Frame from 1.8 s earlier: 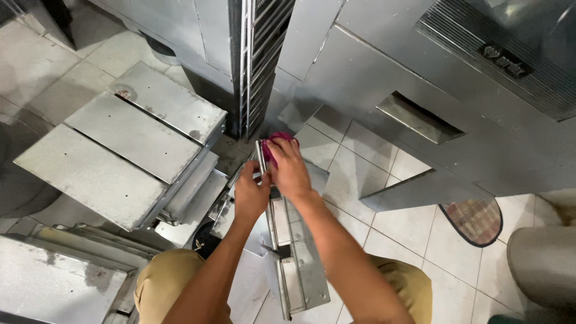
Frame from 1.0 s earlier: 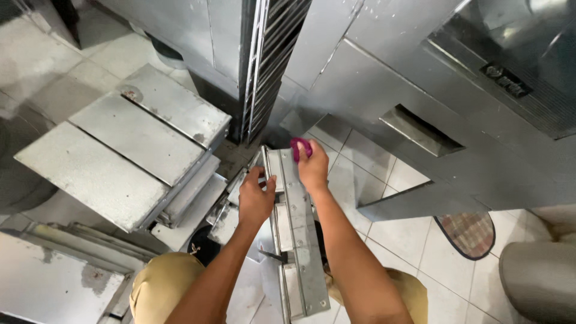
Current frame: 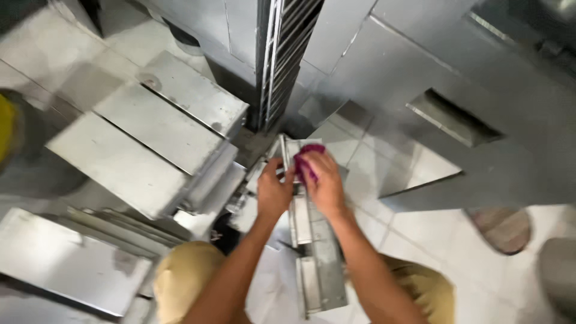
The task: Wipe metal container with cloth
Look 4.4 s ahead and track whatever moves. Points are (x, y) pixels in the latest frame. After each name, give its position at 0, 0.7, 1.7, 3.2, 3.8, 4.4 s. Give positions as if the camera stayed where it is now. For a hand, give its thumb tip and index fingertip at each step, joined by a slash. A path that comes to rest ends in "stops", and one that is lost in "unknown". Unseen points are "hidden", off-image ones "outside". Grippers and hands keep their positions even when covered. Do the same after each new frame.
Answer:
magenta cloth: (309, 158) (312, 173) (303, 147) (312, 205) (307, 196) (305, 206)
right hand: (303, 164)/(300, 156) (307, 185)/(300, 173) (301, 159)/(299, 131) (312, 214)/(305, 197) (304, 207)/(299, 192) (305, 220)/(300, 203)

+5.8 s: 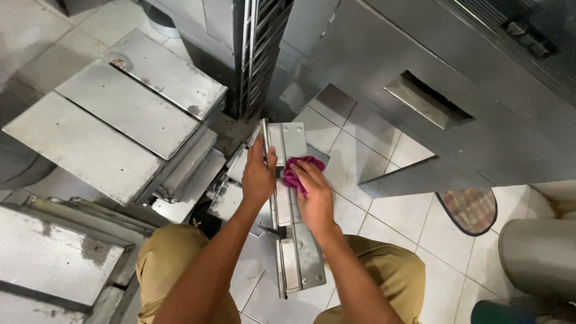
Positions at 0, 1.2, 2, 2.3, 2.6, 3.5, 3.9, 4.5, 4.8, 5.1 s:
magenta cloth: (301, 172) (299, 144) (302, 155) (303, 215) (298, 140) (295, 145) (302, 185) (294, 218) (297, 185) (305, 232)
right hand: (298, 183)/(291, 165) (295, 154)/(289, 136) (296, 168)/(294, 148) (304, 228)/(302, 205) (296, 152)/(292, 131) (294, 158)/(284, 138) (302, 200)/(299, 181) (291, 233)/(284, 211) (296, 199)/(293, 179) (307, 246)/(305, 222)

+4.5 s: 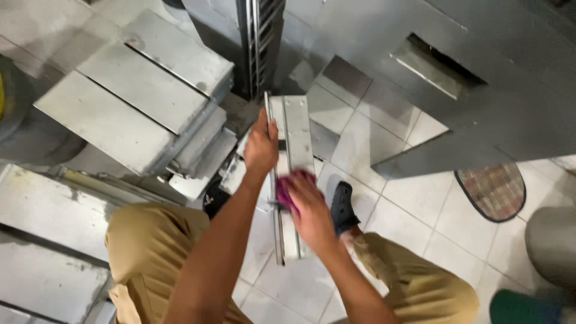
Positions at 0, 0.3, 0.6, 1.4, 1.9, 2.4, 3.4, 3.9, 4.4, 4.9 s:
magenta cloth: (292, 188) (297, 157) (305, 203) (306, 224) (300, 234) (289, 241) (290, 224) (300, 171) (302, 188) (302, 194)
right hand: (290, 203)/(283, 181) (296, 171)/(292, 150) (306, 216)/(304, 193) (311, 234)/(312, 211) (300, 256)/(293, 231) (287, 247)/(285, 233) (293, 237)/(291, 215) (302, 176)/(308, 170) (301, 194)/(305, 179) (295, 210)/(297, 188)

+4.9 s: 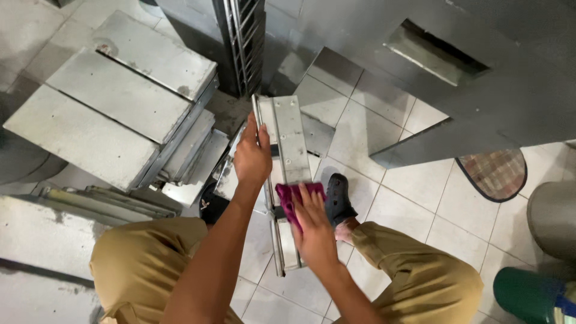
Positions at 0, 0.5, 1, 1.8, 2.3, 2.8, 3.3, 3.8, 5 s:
magenta cloth: (297, 200) (293, 201) (295, 183) (280, 97) (281, 90) (291, 95) (294, 106) (300, 156) (304, 178)
metal triple loaf pan with rust patch: (285, 180) (285, 180) (285, 182) (292, 184) (296, 186) (296, 188) (298, 188) (293, 183) (291, 180)
right hand: (291, 217)/(291, 194) (286, 220)/(280, 203) (288, 199)/(282, 175) (275, 110)/(272, 90) (281, 103)/(278, 88) (287, 114)/(283, 87) (274, 120)/(280, 92) (297, 179)/(301, 150) (306, 193)/(300, 169)

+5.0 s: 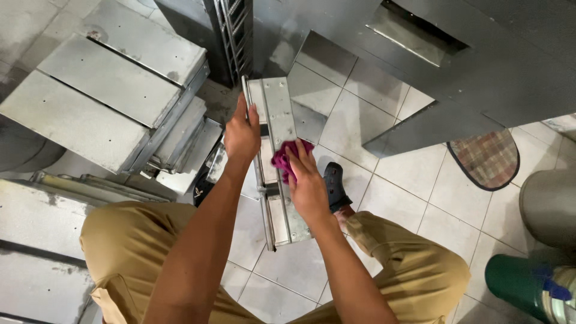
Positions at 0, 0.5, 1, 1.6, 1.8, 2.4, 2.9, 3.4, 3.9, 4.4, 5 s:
magenta cloth: (290, 158) (283, 196) (280, 217) (327, 200) (300, 221) (293, 224) (311, 213) (346, 158) (331, 139) (308, 163) (312, 147)
metal triple loaf pan with rust patch: (279, 162) (278, 160) (279, 160) (263, 165) (247, 169) (241, 176) (244, 173) (270, 165) stops
left hand: (256, 107)/(246, 94) (252, 107)/(241, 94) (252, 107)/(242, 94) (236, 111)/(232, 114) (217, 109)/(216, 117) (199, 119)/(207, 130) (190, 125)/(203, 134) (206, 194)/(223, 182) (226, 208)/(234, 200) (199, 206)/(196, 218) (250, 194)/(246, 153)
right hand: (292, 174)/(286, 149) (282, 212)/(271, 193) (289, 227)/(275, 208) (331, 194)/(339, 187) (315, 208)/(309, 211) (283, 205)/(275, 215) (297, 196)/(287, 201) (322, 161)/(333, 156) (311, 146)/(322, 137) (301, 180)/(313, 170) (310, 159)/(322, 149)

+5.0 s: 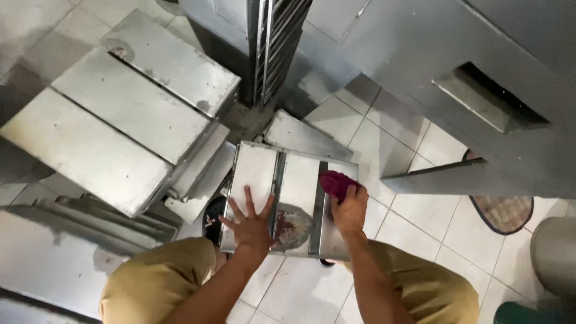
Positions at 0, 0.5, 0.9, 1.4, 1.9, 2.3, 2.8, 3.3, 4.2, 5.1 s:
magenta cloth: (337, 184) (313, 161) (275, 150) (255, 143) (245, 154) (246, 158) (269, 153) (258, 175) (257, 156) (266, 172)
left hand: (274, 241)/(272, 193) (275, 244)/(278, 194) (275, 244)/(279, 194) (273, 244)/(277, 195) (273, 245)/(274, 201) (273, 244)/(275, 199) (272, 239)/(277, 199) (277, 182)/(266, 158) (269, 162)/(267, 143) (275, 186)/(281, 165)
right hand: (335, 197)/(348, 188) (311, 165)/(319, 156) (281, 156)/(277, 140) (257, 153)/(252, 140) (246, 170)/(239, 157) (250, 179)/(237, 156) (259, 171)/(260, 146) (300, 201)/(325, 181) (296, 204)/(316, 185) (296, 204)/(316, 185)

